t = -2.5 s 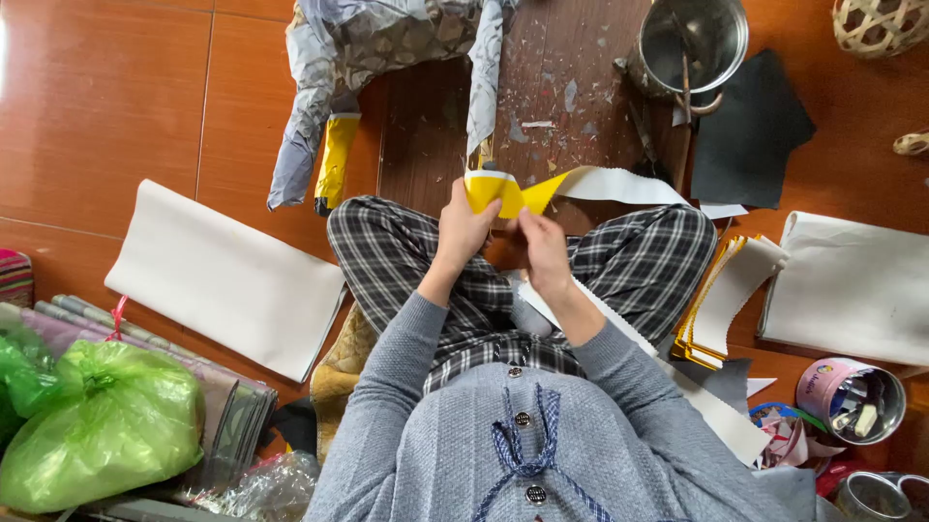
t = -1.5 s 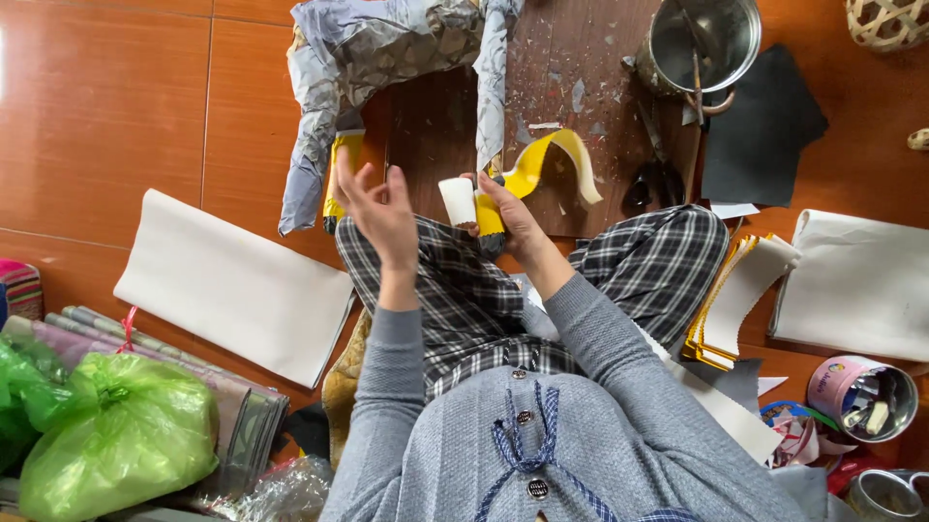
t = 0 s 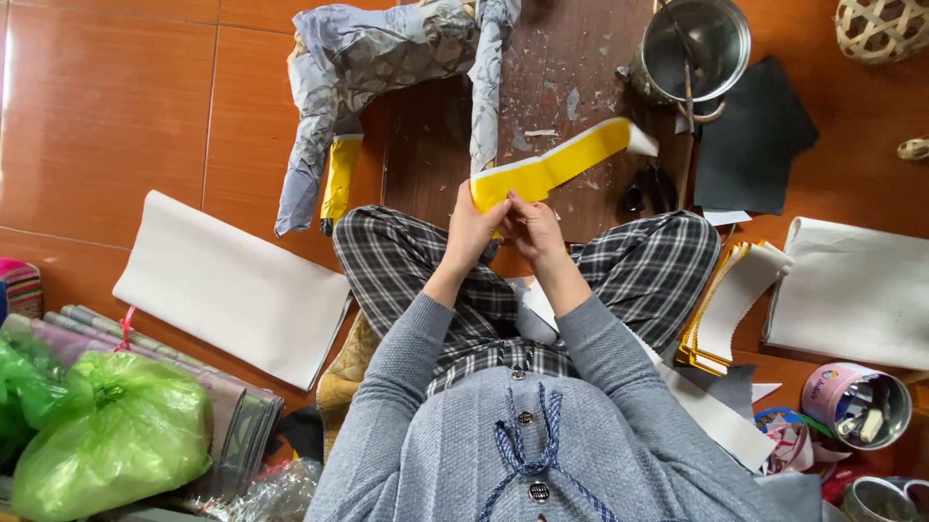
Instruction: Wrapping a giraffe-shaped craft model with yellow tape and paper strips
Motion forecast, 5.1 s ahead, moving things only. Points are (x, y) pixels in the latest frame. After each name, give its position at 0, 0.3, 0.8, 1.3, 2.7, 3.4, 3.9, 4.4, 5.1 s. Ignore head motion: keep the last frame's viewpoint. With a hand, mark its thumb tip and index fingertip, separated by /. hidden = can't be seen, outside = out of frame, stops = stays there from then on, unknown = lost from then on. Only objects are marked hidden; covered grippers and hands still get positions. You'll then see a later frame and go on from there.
paper-covered bamboo giraffe model: (406, 43) (408, 50) (392, 66) (366, 68) (378, 70) stops
yellow paper strip with white back: (552, 165) (558, 163) (541, 198) (501, 131) (437, 149) (482, 150) (463, 160) (498, 79) (472, 179)
left hand: (504, 199)/(476, 180) (505, 205)/(481, 186) (514, 215)/(461, 170) (546, 155)/(550, 99) (429, 134)/(383, 93) (490, 163)/(458, 134) (503, 167)/(456, 130) (507, 99)/(479, 26) (503, 149)/(463, 98)
right hand: (508, 188)/(510, 207) (516, 190)/(509, 192) (474, 187)/(480, 188) (480, 180)/(510, 159) (468, 140)/(472, 141) (492, 158)/(493, 175) (451, 138)/(455, 139) (469, 130)/(477, 119) (452, 90)/(454, 124)

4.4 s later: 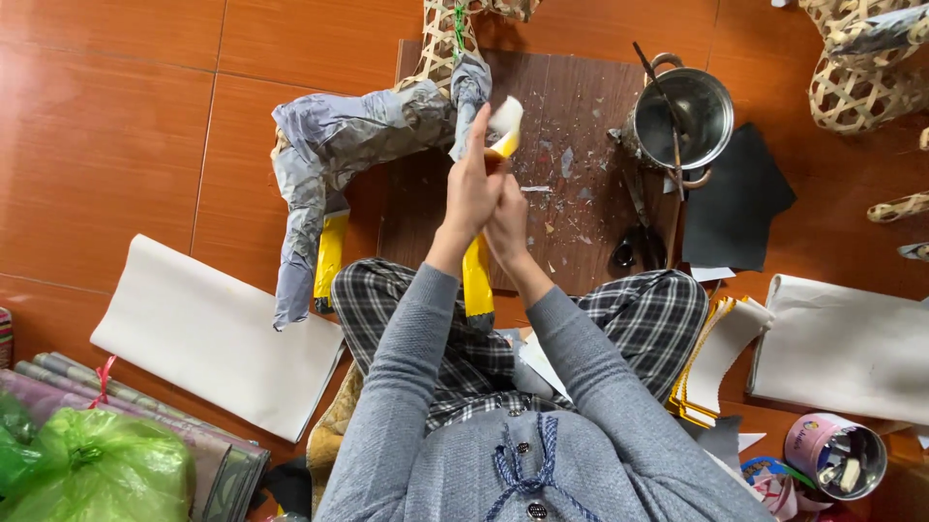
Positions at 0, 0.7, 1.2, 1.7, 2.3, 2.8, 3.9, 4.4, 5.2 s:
yellow paper strip with white back: (501, 145) (470, 235) (469, 242) (463, 252) (464, 238) (471, 240) (469, 229) (472, 236) (471, 238)
thin glue stick: (678, 162) (678, 162) (678, 162) (701, 161) (531, 197) (480, 175) (670, 160) stops
left hand: (509, 164)/(486, 101) (503, 208)/(463, 156) (453, 164)/(419, 124) (468, 170)/(437, 144) (434, 157)/(436, 140) (428, 160)/(440, 141) (411, 155)/(465, 146) (487, 187)/(451, 166) (473, 179)/(452, 165)
right hand: (470, 189)/(479, 179) (454, 148)/(454, 177) (465, 137)/(454, 160) (691, 178)/(687, 180) (556, 230)/(549, 209) (514, 220)/(499, 202) (460, 163)/(472, 174) (465, 148)/(476, 161) (465, 155)/(474, 169)

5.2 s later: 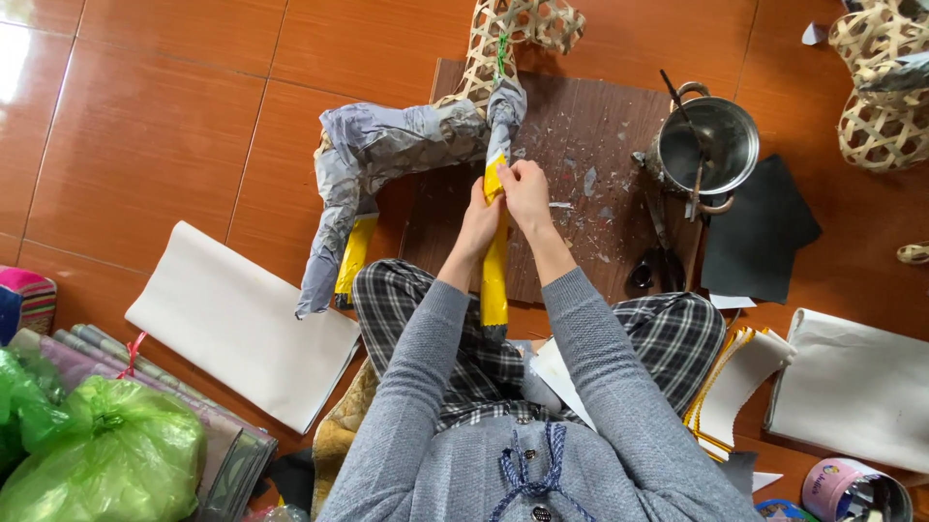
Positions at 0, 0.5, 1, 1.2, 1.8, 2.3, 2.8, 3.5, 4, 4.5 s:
paper-covered bamboo giraffe model: (414, 136) (414, 139) (414, 142) (417, 142) (424, 137) (496, 80) (546, 81) stops
yellow paper strip with white back: (495, 249) (495, 243) (495, 253) (496, 254) (506, 245) (590, 170) (688, 157) stops
black paper sheet: (758, 232) (758, 232) (758, 232) (758, 232) (758, 232) (758, 232) (758, 232) (758, 232) (775, 212) (784, 221)
left hand: (504, 189)/(484, 175) (501, 178)/(491, 181) (496, 188)/(481, 171) (497, 185)/(476, 177) (416, 237)/(401, 215) (379, 230)/(381, 219) (481, 265)/(477, 245) (480, 276)/(481, 269) (506, 277)/(505, 267) (500, 294)/(496, 288)
right hand: (498, 166)/(505, 181) (503, 168)/(505, 176) (493, 132)/(483, 164) (481, 133)/(504, 137) (540, 175)/(515, 185) (613, 254)/(606, 235) (749, 268)/(754, 276) (761, 272)/(767, 275) (780, 289)/(788, 271) (773, 290)/(786, 304)

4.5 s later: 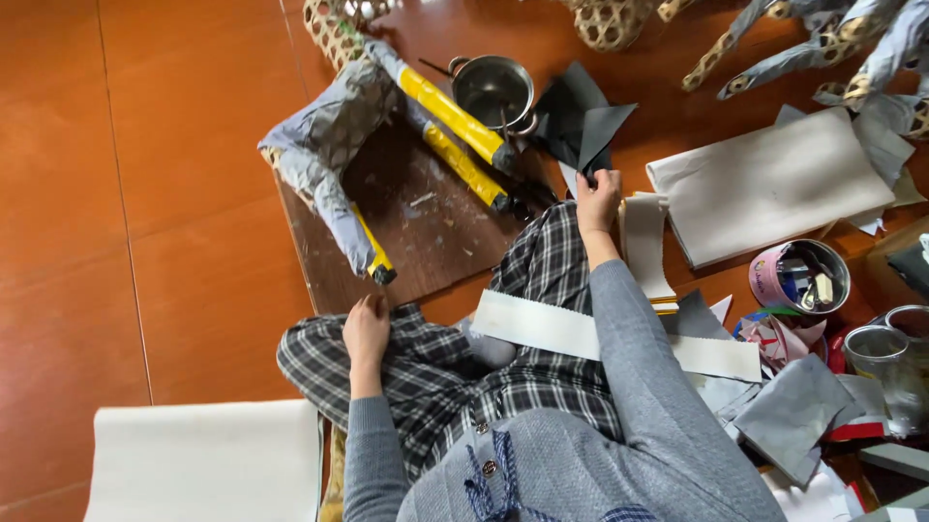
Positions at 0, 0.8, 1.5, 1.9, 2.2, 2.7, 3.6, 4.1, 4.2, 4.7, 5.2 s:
paper-covered bamboo giraffe model: (341, 116) (341, 116) (341, 116) (341, 116) (341, 116) (341, 116) (341, 116) (330, 144) (331, 154) (317, 175) (317, 175)
black paper sheet: (586, 133) (493, 234) (470, 264) (467, 282) (477, 308) (451, 318) (464, 284) (468, 291) (476, 297) (432, 290) (417, 292)
black paper sheet: (569, 109) (506, 229) (498, 240) (464, 268) (436, 256) (490, 217) (563, 140) stops
left hand: (386, 301)/(383, 300) (478, 267)/(484, 262) (443, 304)/(433, 281) (438, 296)/(446, 286) (452, 317)/(450, 311) (417, 330)/(417, 324) (420, 323)/(423, 309) (424, 315)/(428, 307) (419, 309)/(424, 306) (364, 320)/(387, 313) (357, 328)/(374, 315)
right hand: (579, 176)/(592, 180) (478, 291)/(492, 285) (514, 255)/(524, 267) (439, 334)/(447, 327) (439, 249)/(449, 239) (525, 209)/(522, 205) (380, 229)/(376, 237) (342, 274)/(347, 248) (350, 288)/(358, 261) (412, 293)/(420, 282) (394, 304)/(410, 302)

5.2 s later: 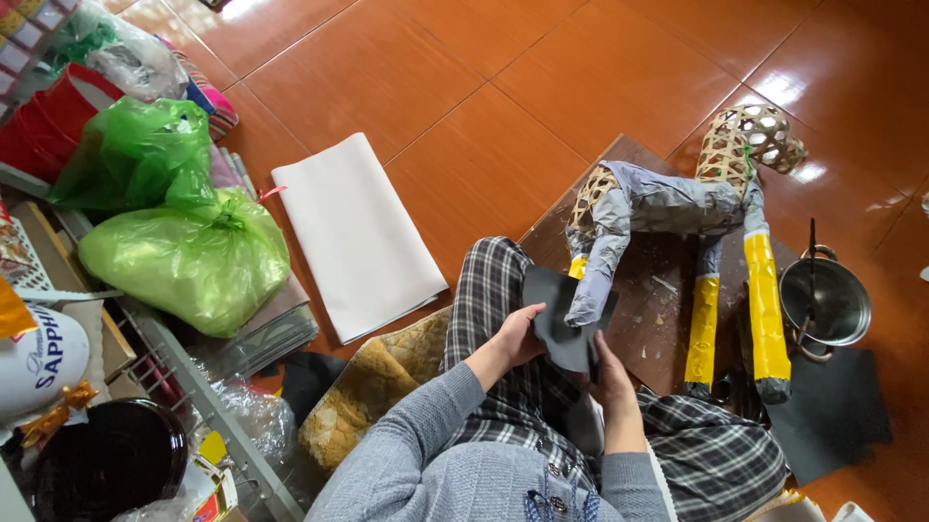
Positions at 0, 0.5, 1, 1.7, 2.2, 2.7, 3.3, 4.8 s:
black paper sheet: (566, 326) (577, 332) (572, 321) (575, 287) (579, 287) (588, 286) (594, 295) (600, 296)
left hand: (548, 303)/(561, 310) (552, 306)/(549, 317) (551, 305)/(558, 319) (581, 311)/(575, 297) (592, 285)/(582, 285) (604, 260)/(586, 254) (617, 277)/(605, 268) (627, 288)/(616, 277)
right hand: (587, 325)/(582, 333) (602, 336)/(611, 329) (590, 360)/(628, 311) (599, 298)/(604, 297) (601, 274)/(617, 266) (600, 265)/(610, 263) (638, 281)/(638, 270) (613, 298)/(618, 293)

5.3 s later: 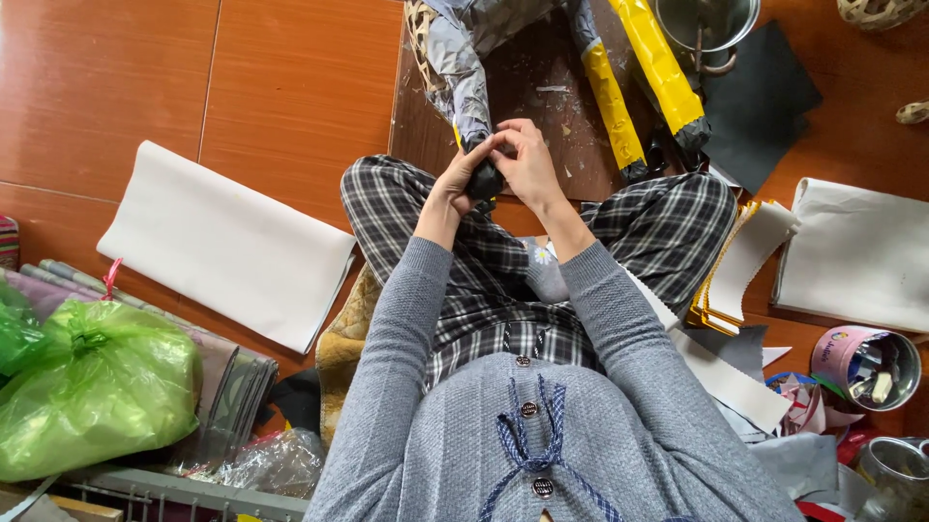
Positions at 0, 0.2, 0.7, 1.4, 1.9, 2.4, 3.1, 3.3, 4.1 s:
paper-covered bamboo giraffe model: (504, 15) (504, 14) (498, 23) outside outside outside outside outside outside
yellow paper strip with white back: (718, 380) (718, 380) (718, 380) (703, 333) (765, 31) (697, 40) (585, 59) (580, 137) (582, 148)
left hand: (499, 139)/(493, 135) (502, 140)/(498, 140) (490, 138)/(488, 149) (479, 138)/(474, 148) (478, 146)/(471, 154) (483, 140)/(484, 151) (486, 122)/(486, 136) (475, 109)/(492, 127) (461, 149)/(461, 160)
right hand: (489, 152)/(488, 147) (498, 146)/(485, 149) (523, 165)/(526, 152) (599, 236)/(597, 216) outside (668, 3)/(659, 15) (592, 82)/(587, 48) (503, 137)/(502, 116) (499, 174)/(478, 145)

